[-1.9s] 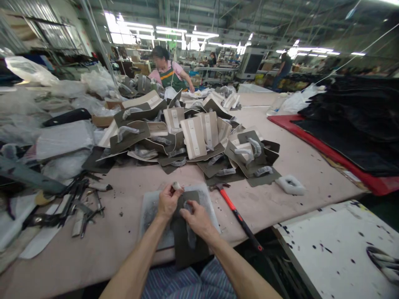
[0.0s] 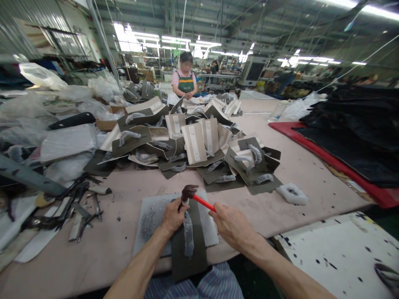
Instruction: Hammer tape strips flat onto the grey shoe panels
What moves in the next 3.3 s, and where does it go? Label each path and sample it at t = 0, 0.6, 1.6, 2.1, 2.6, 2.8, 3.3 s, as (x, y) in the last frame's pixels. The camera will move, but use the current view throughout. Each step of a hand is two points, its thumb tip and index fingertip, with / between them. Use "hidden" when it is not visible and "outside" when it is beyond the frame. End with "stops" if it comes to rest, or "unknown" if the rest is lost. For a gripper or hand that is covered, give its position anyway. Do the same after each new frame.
red and black claw hammer: (213, 209) (230, 214) (242, 222) (235, 213) (237, 225) (231, 222) (247, 175)
small metal punch: (185, 203) (185, 202) (173, 187) (179, 193) (180, 193) (182, 196) (184, 197)
grey panel with wrapped handle: (188, 238) (188, 238) (188, 227) (188, 233) stops
left hand: (187, 204)/(188, 202) (187, 205)/(189, 200) (181, 188)/(178, 186) (184, 195)/(182, 194) (185, 196)/(184, 195) (185, 199)/(186, 197) (185, 201)/(187, 197)
right hand: (213, 207)/(216, 212) (229, 217)/(231, 222) (186, 217)/(190, 206) (223, 214)/(228, 208) (231, 221)/(234, 223) (224, 211)/(225, 218) (229, 185)/(228, 190)

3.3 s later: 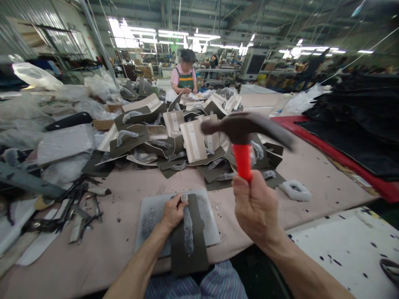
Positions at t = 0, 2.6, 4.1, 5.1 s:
red and black claw hammer: (247, 179) (242, 225) (241, 222) (218, 218)
small metal punch: (184, 199) (150, 194) (184, 206) (185, 207)
grey panel with wrapped handle: (223, 178) hidden (187, 244) (187, 244)
left hand: (185, 203)/(187, 199) (160, 193)/(158, 194) (186, 209)/(188, 204) (186, 210)/(189, 204)

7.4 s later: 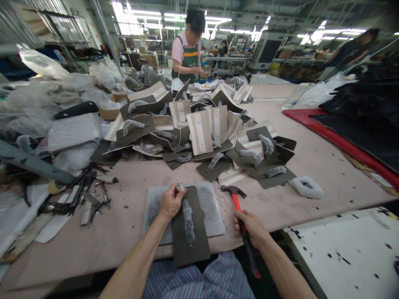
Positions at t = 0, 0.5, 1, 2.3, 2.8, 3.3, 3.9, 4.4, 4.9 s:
red and black claw hammer: (241, 223) (214, 202) (220, 200) (243, 214) (243, 214) (243, 214) (243, 214) (243, 215) (224, 197)
small metal punch: (180, 189) (183, 194) (185, 190) hidden (170, 186) (164, 189) (177, 188) (181, 188) (186, 192)
grey panel with wrapped handle: (249, 157) (249, 157) (249, 157) (249, 157) (245, 155) (192, 222) (188, 226) stops
right hand: (235, 212)/(237, 216) (209, 198)/(212, 203) (214, 204)/(216, 208) unknown

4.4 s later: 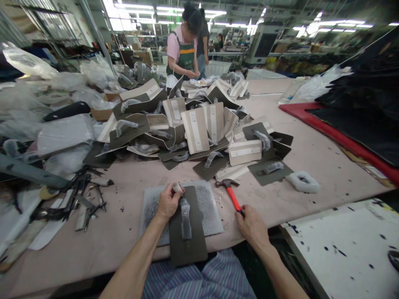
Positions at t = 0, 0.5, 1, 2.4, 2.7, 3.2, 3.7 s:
red and black claw hammer: (241, 213) (220, 197) (212, 207) (236, 218) (236, 218) (235, 212) (220, 197)
small metal punch: (177, 188) (182, 192) (182, 195) (177, 187) (178, 187) (181, 188) (185, 189)
right hand: (239, 212)/(241, 209) (214, 197)/(215, 204) (210, 200)/(213, 206) (184, 205)/(187, 204) (186, 205)/(187, 201) (232, 212)/(233, 210) (215, 198)/(216, 204)

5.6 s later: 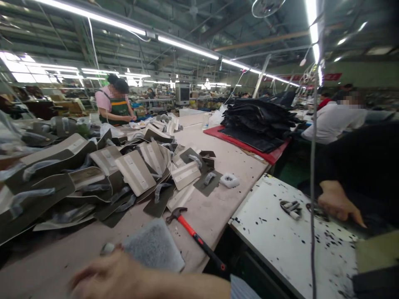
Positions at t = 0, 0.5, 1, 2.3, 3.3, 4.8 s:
red and black claw hammer: (194, 234) (194, 234) (194, 234) (190, 243) (183, 232) (193, 231)
small metal punch: (108, 249) (113, 246) (97, 260) (126, 243) (128, 245) (132, 240)
grey panel with wrapped handle: (209, 181) (208, 182) (145, 259) (132, 287) stops
left hand: (119, 245)/(121, 252) (122, 242)/(118, 249) (109, 251)/(105, 255) (130, 245)/(131, 240) (132, 247)/(133, 239) (136, 242)/(138, 239)
right hand: (187, 187)/(190, 185) (205, 171)/(207, 172) (153, 242)/(154, 226) (183, 239)/(184, 241) (183, 235)/(186, 238) (188, 232)/(192, 226)

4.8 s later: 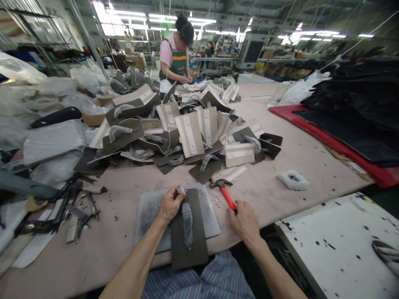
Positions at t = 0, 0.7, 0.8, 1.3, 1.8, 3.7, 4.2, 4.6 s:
red and black claw hammer: (236, 210) (218, 200) (218, 202) (222, 206) (213, 204) (243, 210) stops
small metal punch: (181, 190) (180, 189) (178, 190) (181, 190) (185, 195) (167, 187) (160, 188) (179, 187)
grey panel with wrapped handle: (206, 166) (206, 166) (206, 166) (206, 166) (206, 166) (207, 165) (203, 193) (192, 225)
left hand: (185, 194)/(185, 192) (184, 192)/(184, 191) (184, 191)/(184, 190) (186, 193)/(186, 192) (186, 197)/(187, 196) (172, 188)/(171, 189) (167, 188)/(163, 186) (186, 189)/(183, 187)
right hand: (230, 208)/(233, 204) (213, 201)/(216, 210) (213, 202)/(216, 212) (216, 204)/(220, 215) (210, 203)/(213, 208) (197, 161)/(201, 158) (202, 173)/(204, 168) (189, 213)/(188, 208)

